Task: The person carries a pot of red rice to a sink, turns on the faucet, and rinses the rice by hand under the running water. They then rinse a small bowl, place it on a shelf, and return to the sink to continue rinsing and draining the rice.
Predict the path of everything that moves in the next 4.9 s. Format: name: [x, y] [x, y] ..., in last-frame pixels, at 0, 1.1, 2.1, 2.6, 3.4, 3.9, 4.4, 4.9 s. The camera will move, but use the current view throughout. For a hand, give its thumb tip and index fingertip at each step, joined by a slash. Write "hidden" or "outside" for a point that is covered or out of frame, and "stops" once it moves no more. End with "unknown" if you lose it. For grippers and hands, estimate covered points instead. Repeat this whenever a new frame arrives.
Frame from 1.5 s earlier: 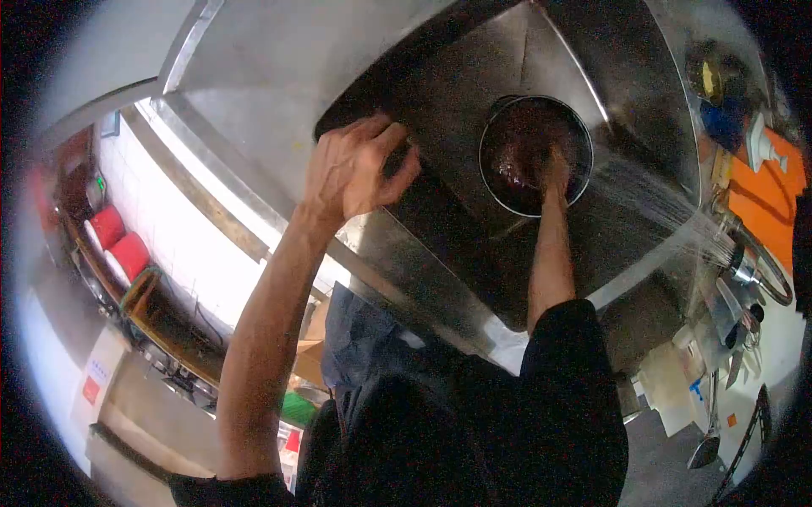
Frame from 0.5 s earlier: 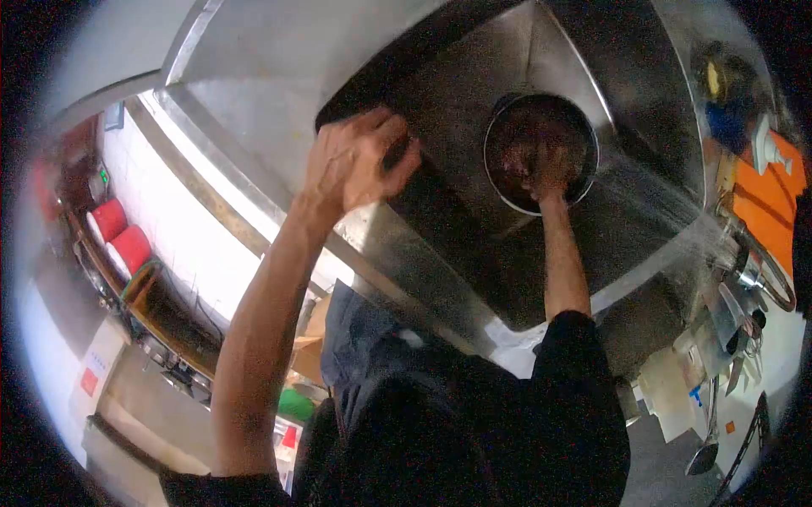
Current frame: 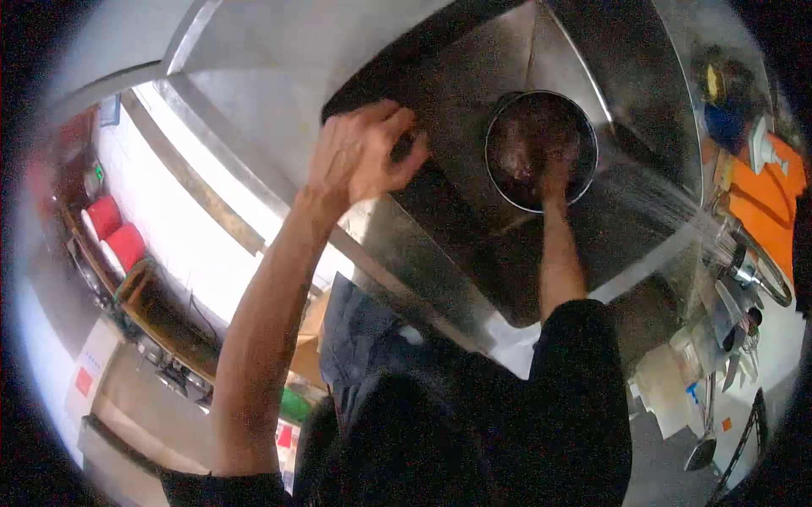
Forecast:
left hand: [418, 140]/[406, 124] [419, 141]/[405, 134] [418, 137]/[403, 131] [422, 140]/[407, 129] [421, 138]/[405, 133] [443, 151]/[443, 129] unknown
right hand: [539, 153]/[560, 135] [522, 125]/[546, 111] [537, 128]/[556, 128] [533, 129]/[552, 123] [537, 130]/[557, 120] [601, 196]/[576, 215] [509, 228]/[538, 210] [498, 268]/[513, 246]

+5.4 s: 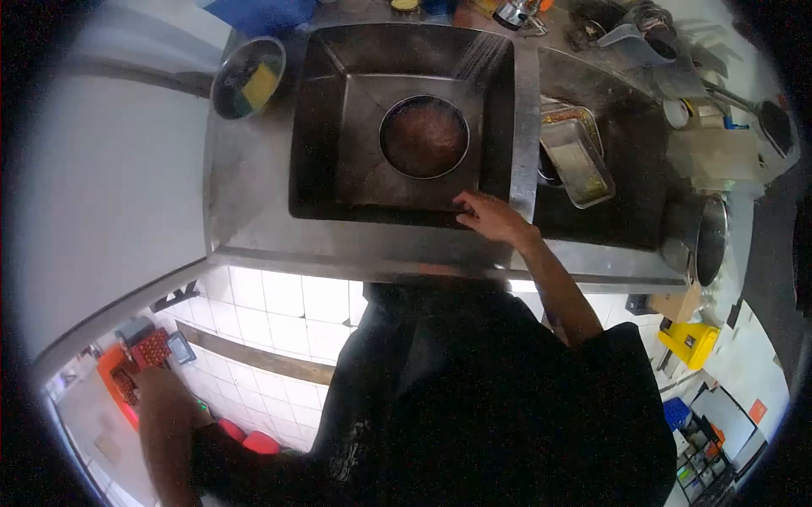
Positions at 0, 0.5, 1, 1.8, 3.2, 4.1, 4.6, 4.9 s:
black pot of red rice: [424, 137] [424, 137] [424, 137] [406, 154] [480, 201] [470, 196] [465, 194] [463, 193]
right hand: [458, 218]/[458, 201] [457, 165]/[463, 189] [456, 164]/[477, 154] [453, 175]/[461, 165] [526, 256]/[538, 248] [516, 244]/[529, 235] [510, 239]/[524, 232] [503, 236]/[518, 229]

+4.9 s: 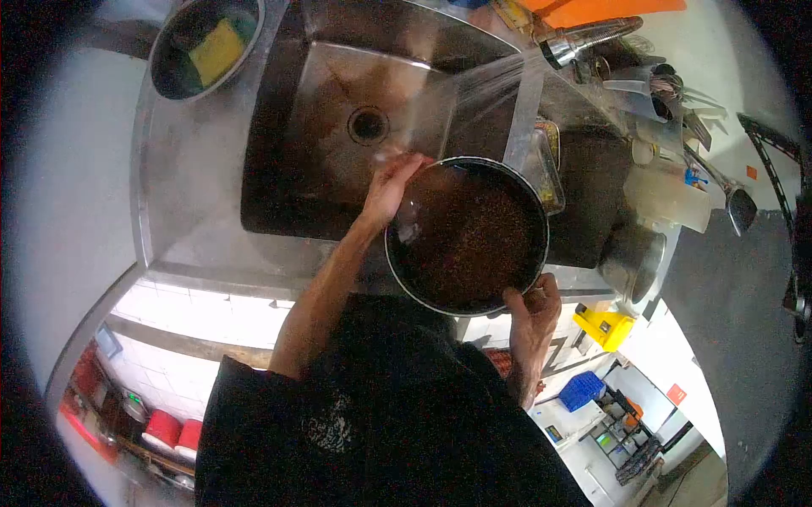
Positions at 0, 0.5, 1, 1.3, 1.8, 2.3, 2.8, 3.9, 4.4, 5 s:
black pot of red rice: [467, 236] [465, 235] [464, 235] [464, 235] [464, 234] [462, 232] [407, 165] [399, 147] stops
left hand: [416, 157]/[430, 163] [416, 157]/[432, 162] [418, 157]/[430, 167] [414, 155]/[425, 165] [393, 146]/[428, 163] [391, 146]/[431, 164] [367, 131]/[364, 121] [179, 149]/[201, 135] [315, 209]/[308, 197] [334, 218]/[313, 219]
right hand: [508, 292]/[521, 286] [508, 288]/[522, 286] [504, 290]/[518, 286] [503, 290]/[519, 288] [502, 289]/[517, 287] [502, 285]/[516, 285] [454, 199]/[464, 193] [548, 228]/[531, 248] [497, 252]/[506, 240] [493, 263]/[508, 256]

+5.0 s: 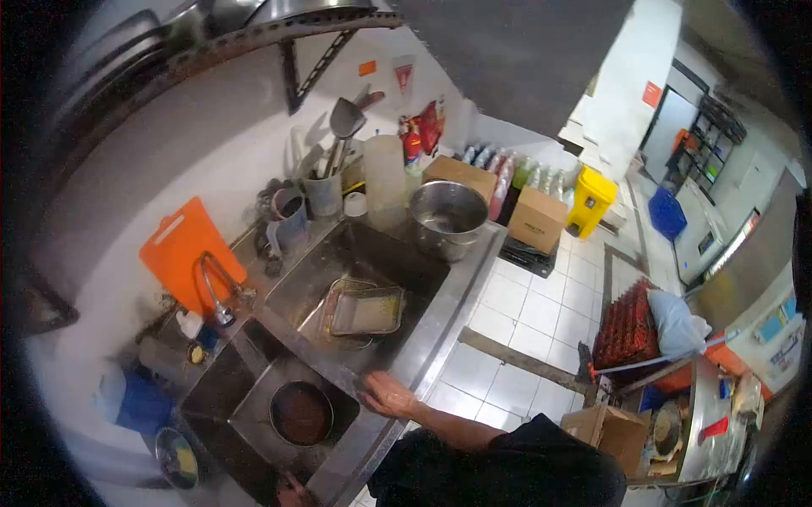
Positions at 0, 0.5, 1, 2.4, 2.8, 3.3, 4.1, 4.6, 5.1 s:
right hand: [366, 395]/[366, 380] [365, 396]/[365, 380] [365, 396]/[366, 381] [363, 392]/[362, 381] [361, 395]/[361, 382] [360, 395]/[360, 382] [361, 395]/[360, 382] [360, 394]/[360, 382] [335, 406]/[326, 394]

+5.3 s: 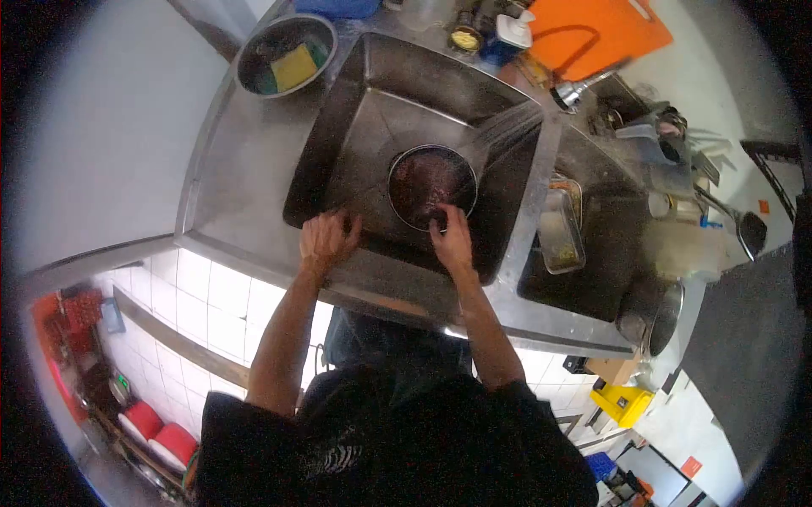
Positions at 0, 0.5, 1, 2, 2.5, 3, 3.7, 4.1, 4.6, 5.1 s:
right hand: [432, 224]/[442, 204] [423, 183]/[426, 161] [419, 177]/[420, 159] [442, 186]/[432, 169] [442, 173]/[449, 167] [438, 178]/[451, 157] [433, 176]/[438, 155] [423, 178]/[427, 156] [428, 183]/[440, 165] [431, 183]/[435, 163]

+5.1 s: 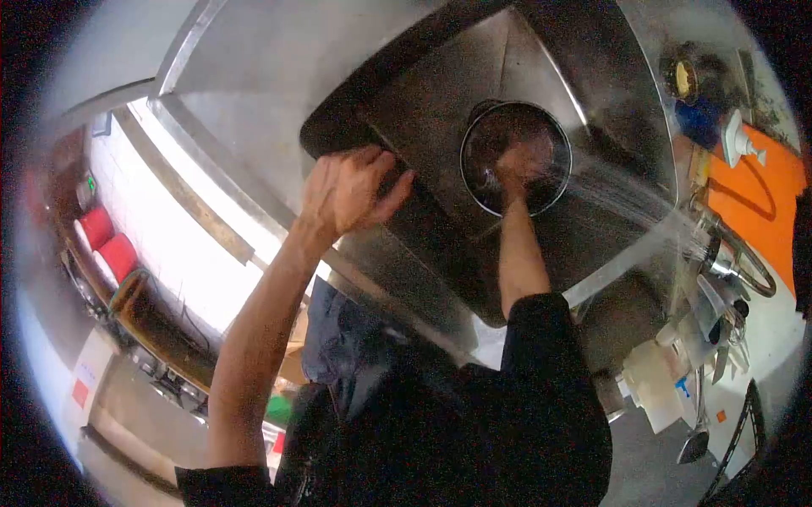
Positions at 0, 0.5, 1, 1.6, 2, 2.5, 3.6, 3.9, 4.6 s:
right hand: [505, 147]/[524, 131] [509, 154]/[534, 141] [516, 147]/[530, 124] [495, 150]/[508, 129] [506, 150]/[517, 134] [502, 163]/[516, 148] [499, 144]/[515, 137] [499, 140]/[515, 132] [507, 132]/[527, 121]

